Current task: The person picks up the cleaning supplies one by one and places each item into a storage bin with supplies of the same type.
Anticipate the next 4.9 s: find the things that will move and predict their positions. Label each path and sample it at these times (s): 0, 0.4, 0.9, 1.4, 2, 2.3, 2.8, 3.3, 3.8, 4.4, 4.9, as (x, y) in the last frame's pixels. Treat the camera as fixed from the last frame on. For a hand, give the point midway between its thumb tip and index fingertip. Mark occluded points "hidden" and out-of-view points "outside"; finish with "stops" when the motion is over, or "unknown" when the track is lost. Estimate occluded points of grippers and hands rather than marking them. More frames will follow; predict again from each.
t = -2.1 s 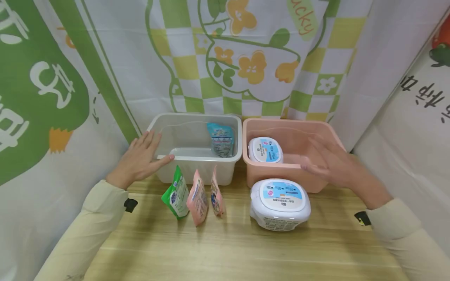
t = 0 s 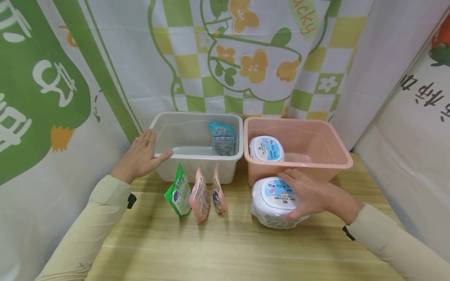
white plastic tub with blue label: (281, 203) (280, 203) (281, 203) (280, 203) (282, 205) (285, 206) (290, 205) (300, 201) (307, 194) (311, 179) (312, 163)
right hand: (273, 193) (271, 194) (269, 194) (268, 194) (270, 196) (273, 197) (278, 196) (286, 192) (291, 183) (295, 168) (294, 153)

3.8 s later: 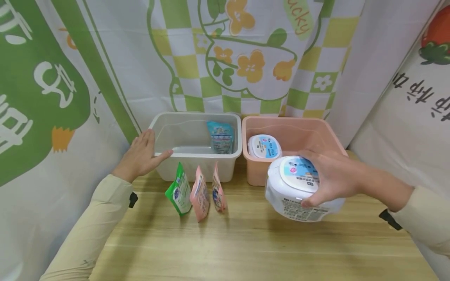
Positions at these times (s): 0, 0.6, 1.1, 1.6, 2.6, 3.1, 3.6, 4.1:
white plastic tub with blue label: (304, 189) (307, 174) (308, 158) (312, 145) (312, 127) (313, 125) (314, 126) (311, 132)
right hand: (288, 178) (292, 164) (291, 150) (298, 140) (303, 122) (300, 121) (299, 119) (298, 124)

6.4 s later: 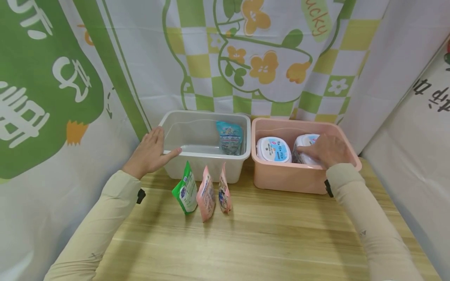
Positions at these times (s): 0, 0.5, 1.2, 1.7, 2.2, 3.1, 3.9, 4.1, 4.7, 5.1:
right hand: (300, 150) (301, 152) (300, 153) (300, 154) (299, 155) (297, 147) (322, 146) (322, 147) unknown

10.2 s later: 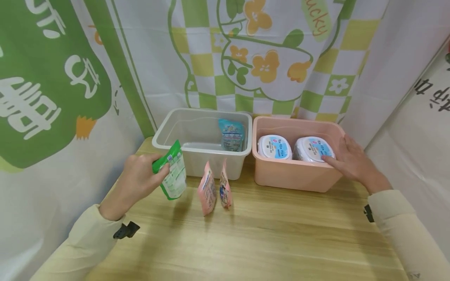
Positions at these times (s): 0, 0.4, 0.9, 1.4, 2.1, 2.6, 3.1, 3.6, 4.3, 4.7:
green refill pouch: (172, 171) (170, 162) (163, 148) (161, 132) (167, 113) (171, 113) (173, 118) (175, 123) (178, 129) (179, 130)
left hand: (163, 164) (159, 155) (152, 140) (150, 123) (156, 103) (161, 101) (163, 107) (166, 116) (168, 127) (171, 129)

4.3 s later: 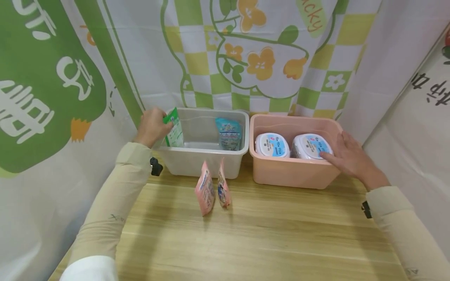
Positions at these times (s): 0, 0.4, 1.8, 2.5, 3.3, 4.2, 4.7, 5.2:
green refill pouch: (174, 129) (174, 131) (180, 136) (180, 138) stops
left hand: (164, 127) (167, 130) (171, 137) (170, 140) (163, 135) (178, 150) (186, 163) (193, 176)

